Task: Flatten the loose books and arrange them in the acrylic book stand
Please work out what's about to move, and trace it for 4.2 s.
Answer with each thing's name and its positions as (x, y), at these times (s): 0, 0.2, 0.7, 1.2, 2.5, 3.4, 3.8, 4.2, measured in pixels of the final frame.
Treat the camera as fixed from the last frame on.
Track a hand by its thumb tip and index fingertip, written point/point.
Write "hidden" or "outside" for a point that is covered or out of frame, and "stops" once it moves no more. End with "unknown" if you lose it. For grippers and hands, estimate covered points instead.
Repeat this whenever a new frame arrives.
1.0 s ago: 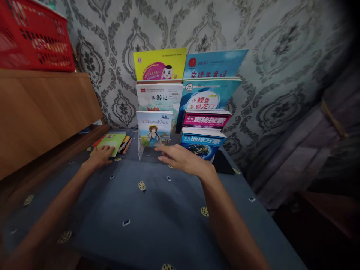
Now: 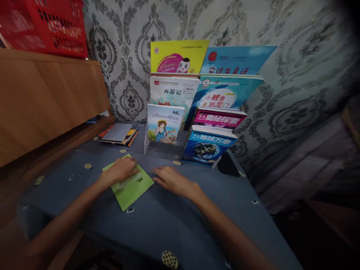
green paperback with guitar-playing boy on cover: (128, 181) (129, 182) (152, 192) (172, 203) (172, 202) (168, 203) (169, 207) (168, 206)
left hand: (137, 171)/(135, 168) (128, 164)/(125, 158) (144, 174)/(140, 168) (168, 185)/(168, 184) (171, 190)/(173, 187) (156, 172)/(155, 174) (156, 172)/(154, 170) (157, 172)/(155, 169)
right hand: (154, 180)/(150, 176) (153, 194)/(147, 185) (172, 188)/(164, 182) (171, 192)/(163, 186) (190, 191)/(181, 186) (195, 187)/(188, 185) (185, 203)/(181, 189) (164, 236)/(156, 210)

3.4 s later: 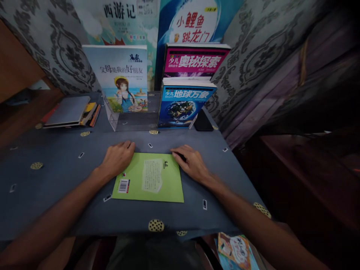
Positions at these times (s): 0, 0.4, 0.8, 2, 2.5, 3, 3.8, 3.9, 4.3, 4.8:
green paperback with guitar-playing boy on cover: (149, 176) (150, 181) (148, 181) (145, 154) (147, 141) (164, 175) (159, 168) stops
left hand: (130, 149)/(130, 152) (130, 149)/(129, 147) (131, 149)/(130, 146) (137, 156)/(135, 160) (122, 131)/(126, 129) (141, 156)/(139, 150) (141, 148)/(143, 146) (142, 148)/(145, 147) (143, 147)/(144, 146) (148, 148)/(158, 143)
right hand: (173, 154)/(167, 153) (165, 172)/(160, 160) (149, 210)/(136, 190) (162, 154)/(157, 148) (173, 145)/(169, 144) (170, 142)/(170, 141) (158, 148)/(149, 144) (155, 153)/(145, 148) (174, 145)/(165, 140) (176, 143)/(167, 139)

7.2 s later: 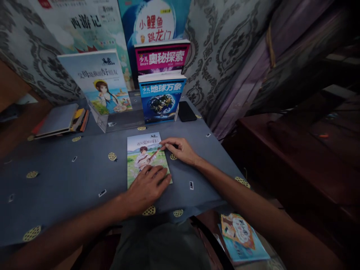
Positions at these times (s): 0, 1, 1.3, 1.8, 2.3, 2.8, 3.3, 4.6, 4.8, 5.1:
green paperback with guitar-playing boy on cover: (147, 158) (132, 149) (132, 149) (132, 150) (133, 150) (133, 153) (132, 153) (128, 152) stops
left hand: (163, 185)/(170, 177) (152, 157)/(149, 153) (156, 148)/(152, 145) (156, 146)/(152, 147) (155, 147)/(152, 147) (141, 145)/(141, 143) (125, 154)/(124, 150) (127, 172)/(135, 169) (131, 173)/(135, 170) (134, 172)/(135, 170)
right hand: (165, 145)/(158, 144) (167, 142)/(161, 135) (168, 141)/(162, 132) (168, 141)/(163, 131) (169, 139)/(164, 128) (165, 144)/(157, 142) (157, 141)/(148, 137) (150, 152)/(139, 152) (145, 160)/(138, 159) (142, 176)/(138, 177)

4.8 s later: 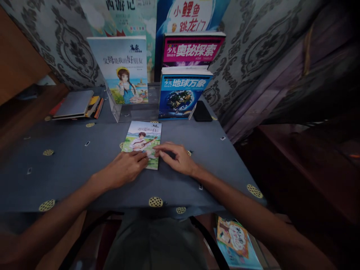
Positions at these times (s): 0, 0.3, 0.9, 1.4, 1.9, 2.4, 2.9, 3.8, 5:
green paperback with guitar-playing boy on cover: (141, 143) (141, 144) (142, 144) (142, 144) (142, 145) (144, 146) (147, 145) (144, 135) (144, 132)
left hand: (142, 165)/(146, 163) (146, 164)/(146, 163) (142, 155)/(145, 150) (137, 151)/(138, 138) (137, 135)/(136, 126) (127, 126)/(126, 121) unknown
right hand: (159, 154)/(151, 152) (153, 169)/(149, 169) (154, 137)/(150, 130) (141, 165)/(141, 148) (144, 147)/(148, 133) (145, 147)/(149, 134) (156, 136)/(160, 123) (160, 137)/(156, 136) (161, 131)/(156, 134)

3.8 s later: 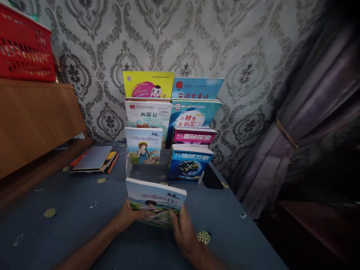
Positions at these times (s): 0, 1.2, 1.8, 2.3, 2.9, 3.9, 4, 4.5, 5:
green paperback with guitar-playing boy on cover: (155, 205) (155, 202) (153, 199) (152, 199) (156, 200) (148, 184) (149, 185) (143, 173) (145, 175)
left hand: (152, 210)/(153, 200) (149, 205)/(151, 194) (147, 201)/(149, 192) (150, 207)/(150, 194) (150, 207)/(152, 194) (138, 189)/(143, 178) (135, 190)/(142, 181) (130, 180)/(134, 173) (132, 179)/(135, 173)
right hand: (171, 211)/(166, 207) (173, 205)/(167, 205) (171, 203)/(169, 206) (170, 205)/(168, 206) (171, 206)/(168, 205) (164, 187)/(164, 191) (164, 182)/(163, 186) (156, 161)/(155, 164) unknown

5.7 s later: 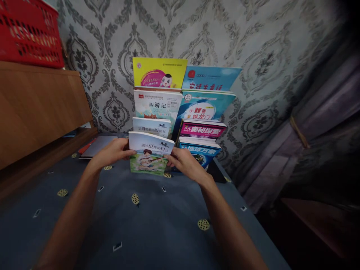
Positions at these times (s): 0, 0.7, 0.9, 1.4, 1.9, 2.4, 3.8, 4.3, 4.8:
green paperback with guitar-playing boy on cover: (150, 154) (156, 130) (154, 130) (153, 135) (151, 138) (150, 138) (151, 136) stops
left hand: (138, 152)/(134, 153) (136, 132)/(134, 132) (136, 132)/(134, 131) (136, 135)/(134, 137) (136, 136)/(135, 137) (136, 138)/(135, 138) (136, 139)/(136, 137) stops
right hand: (165, 155)/(163, 158) (176, 132)/(173, 134) (173, 134)/(171, 136) (170, 137)/(167, 138) (168, 138)/(165, 137) (164, 141)/(162, 136) (164, 142)/(163, 133) stops

